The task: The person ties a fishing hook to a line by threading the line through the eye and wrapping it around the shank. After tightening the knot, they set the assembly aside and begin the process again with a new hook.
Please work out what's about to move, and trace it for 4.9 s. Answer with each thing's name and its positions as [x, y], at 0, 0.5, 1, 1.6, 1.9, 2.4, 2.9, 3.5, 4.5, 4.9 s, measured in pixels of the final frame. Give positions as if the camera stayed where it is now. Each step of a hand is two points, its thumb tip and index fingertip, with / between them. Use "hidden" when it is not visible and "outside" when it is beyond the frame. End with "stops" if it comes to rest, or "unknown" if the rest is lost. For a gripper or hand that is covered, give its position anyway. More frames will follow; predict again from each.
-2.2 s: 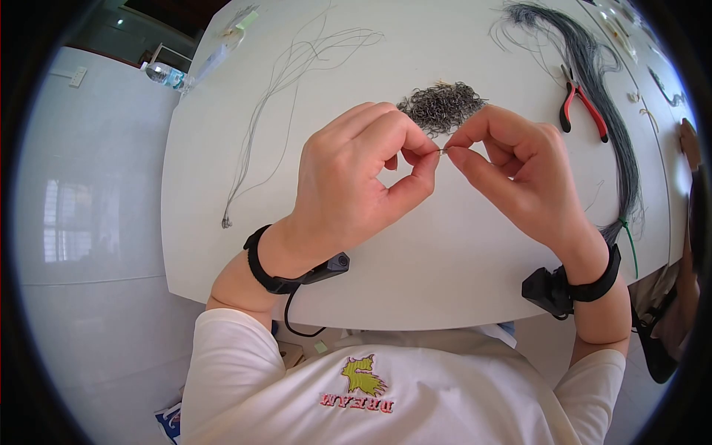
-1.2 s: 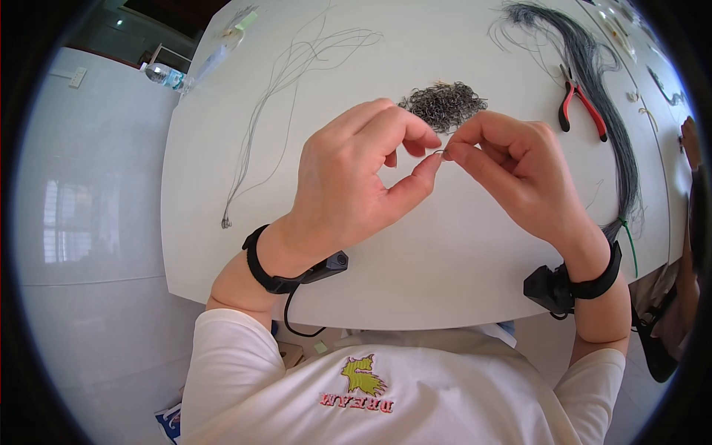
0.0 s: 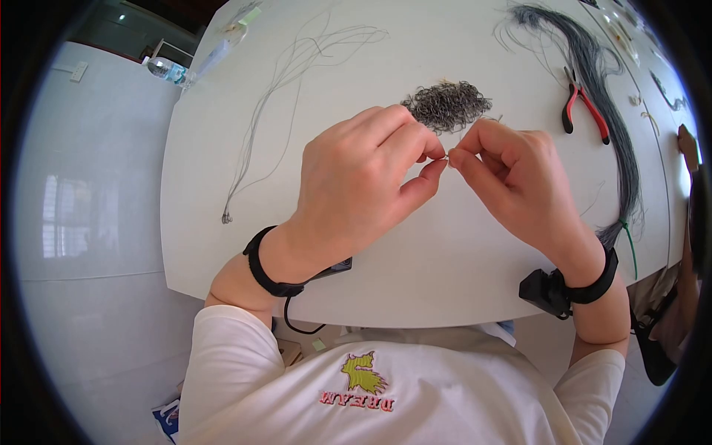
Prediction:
small metal fishing hook: [446, 157] [447, 158] [444, 147] [446, 149] [444, 148] [446, 149] [443, 149] [446, 144] stops
left hand: [423, 159]/[426, 156] [419, 154]/[427, 151] [419, 148]/[423, 140] [427, 151]/[434, 143] [430, 151]/[431, 148] [433, 155]/[427, 150] [425, 155]/[427, 151] [430, 149]/[431, 141] [433, 156]/[427, 149] [439, 146]/[434, 137]
right hand: [464, 158]/[472, 166] [464, 160]/[470, 165] [467, 152]/[472, 154] [465, 152]/[470, 156] [462, 150]/[470, 154] [464, 157]/[467, 153] [464, 151]/[466, 152] [467, 150]/[470, 151] [459, 156]/[458, 154] [464, 147]/[464, 151]

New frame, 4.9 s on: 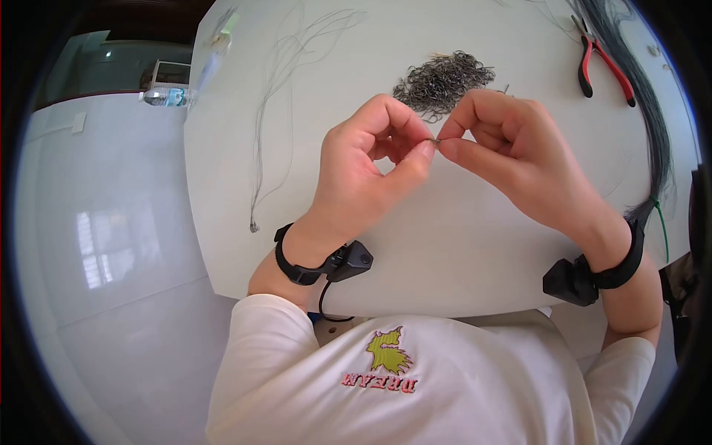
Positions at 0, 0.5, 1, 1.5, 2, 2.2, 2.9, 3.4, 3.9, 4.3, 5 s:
small metal fishing hook: [435, 140] [432, 135] [432, 141] [428, 145] [430, 143] [429, 145] stops
thin gray fishing line strand: hidden [438, 134] [437, 141] [438, 146] [446, 142] [444, 145] [446, 150] [438, 144] stops
left hand: [430, 146]/[423, 136] [426, 147]/[417, 134] [423, 150]/[417, 139] [420, 155]/[411, 147] [419, 152]/[412, 140] [419, 154]/[412, 146] [412, 161]/[406, 152] [407, 156]/[402, 153] [404, 154]/[402, 151] [407, 153]/[408, 150] [404, 154]/[403, 145]
right hand: [459, 145]/[461, 147] [453, 141]/[457, 144] [451, 146]/[456, 148] [450, 154]/[454, 154] [456, 149]/[459, 145] [455, 152]/[458, 147] [454, 154]/[452, 148] [445, 150]/[445, 153] [448, 152]/[452, 151] [444, 154]/[446, 151] [448, 147]/[450, 144]

